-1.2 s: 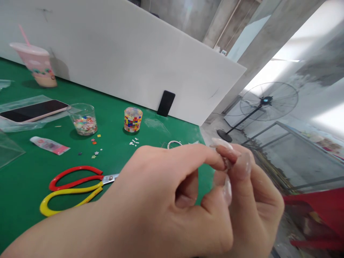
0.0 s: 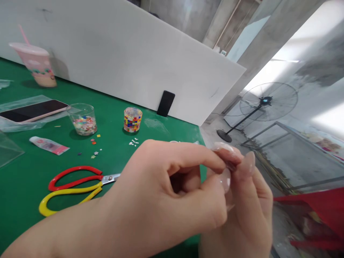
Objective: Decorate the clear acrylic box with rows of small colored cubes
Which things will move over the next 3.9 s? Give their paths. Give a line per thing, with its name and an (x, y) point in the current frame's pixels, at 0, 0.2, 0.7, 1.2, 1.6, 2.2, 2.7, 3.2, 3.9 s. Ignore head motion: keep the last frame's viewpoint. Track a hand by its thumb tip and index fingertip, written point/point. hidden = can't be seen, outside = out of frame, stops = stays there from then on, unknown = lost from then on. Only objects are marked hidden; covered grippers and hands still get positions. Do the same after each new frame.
small pale translucent cube tile: (230, 166) (232, 166) (233, 165) (236, 163) (238, 157) (241, 152) (251, 159) (251, 162) (243, 174)
small white tape backing strip: hidden hidden (227, 169) (227, 165) (229, 163) (232, 158) (240, 162) (234, 166) (230, 174)
left hand: (216, 182)/(217, 208) (217, 180)/(198, 207) (208, 178)/(211, 201) (204, 175)/(212, 193) (200, 177)/(196, 200) (204, 185)/(198, 208) (212, 171)/(214, 182) (212, 171)/(222, 182) (239, 175)/(221, 167)
right hand: (244, 157)/(222, 155) (245, 156)/(224, 155) (236, 154)/(231, 156) (238, 149)/(236, 156) (238, 148)/(240, 148) (241, 143)/(236, 145) (251, 147)/(266, 148) (251, 146)/(262, 146) (250, 155)/(253, 174)

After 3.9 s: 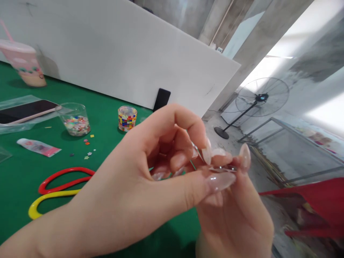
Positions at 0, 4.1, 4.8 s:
left hand: (226, 171)/(206, 163) (224, 168)/(242, 167) (238, 171)/(247, 146)

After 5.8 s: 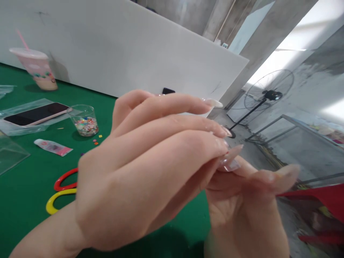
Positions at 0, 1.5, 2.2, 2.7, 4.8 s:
small pale translucent cube tile: (231, 166) (223, 156) (208, 155) (229, 165) hidden
small white tape backing strip: hidden (146, 129) hidden hidden (132, 131)
right hand: (272, 159)/(212, 157) (233, 140)/(210, 144) (211, 147)/(201, 149) (212, 170)/(220, 157) unknown

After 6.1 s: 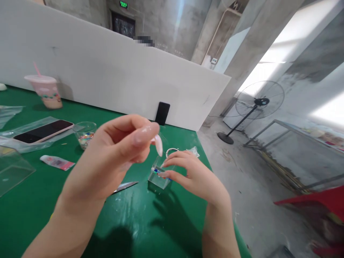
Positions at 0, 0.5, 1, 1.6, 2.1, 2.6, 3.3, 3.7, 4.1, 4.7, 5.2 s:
clear acrylic box with colored cubes: (160, 174) (162, 180) (169, 179) (180, 208) (181, 208) (182, 219) (185, 170) (188, 178) (179, 190) (173, 197) (165, 190)
left hand: (162, 140)/(140, 161) (185, 155)/(156, 169) (172, 146)/(160, 159) (184, 170)/(167, 188) (188, 179)/(167, 197) (179, 179)/(169, 199) (143, 141)/(132, 158) (83, 184)/(68, 204) (103, 181)/(98, 177) (103, 166)/(97, 160) (106, 160)/(100, 155)
right hand: (163, 166)/(165, 174) (164, 190)/(160, 168) (165, 174)/(168, 178) (198, 160)/(199, 186) (200, 170)/(202, 195) (194, 162)/(203, 196) (197, 136)/(202, 161) (205, 142)/(211, 173) (185, 189)/(189, 187) (168, 209)/(171, 197) (159, 202)/(160, 190)

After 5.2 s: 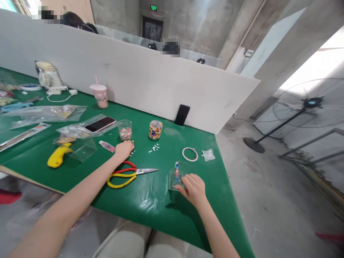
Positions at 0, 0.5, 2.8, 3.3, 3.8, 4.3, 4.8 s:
thin white tape roll: (190, 154) (190, 154) (190, 154) (188, 157) (198, 150) (186, 162) (196, 158)
left hand: (136, 149)/(132, 145) (143, 155)/(140, 153) (165, 192)/(157, 206) (161, 192)/(160, 194) (162, 189)/(165, 189) (195, 174)/(191, 166) (191, 142)/(186, 168)
right hand: (174, 185)/(175, 177) (183, 190)/(184, 181) (198, 163)/(200, 160) (185, 159)/(188, 154) (197, 147)/(201, 143) (204, 147)/(196, 162) (217, 151)/(201, 162)

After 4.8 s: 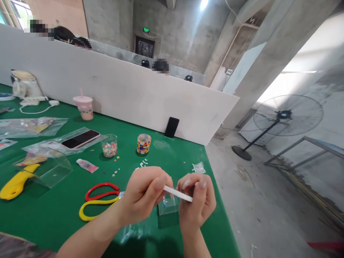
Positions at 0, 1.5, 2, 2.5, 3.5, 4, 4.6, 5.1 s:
thin white tape roll: (177, 193) (183, 178) (186, 180) (189, 180) (194, 182) (192, 181) (186, 176) (199, 175)
left hand: (169, 178)/(168, 203) (193, 185)/(191, 167) (195, 190)/(188, 176) (196, 190)/(185, 176) (194, 186)/(186, 175) (195, 184)/(184, 175) (191, 179)/(188, 180) (178, 194)/(190, 175)
right hand: (202, 179)/(185, 192) (193, 195)/(191, 180) (189, 205)/(193, 186) unknown

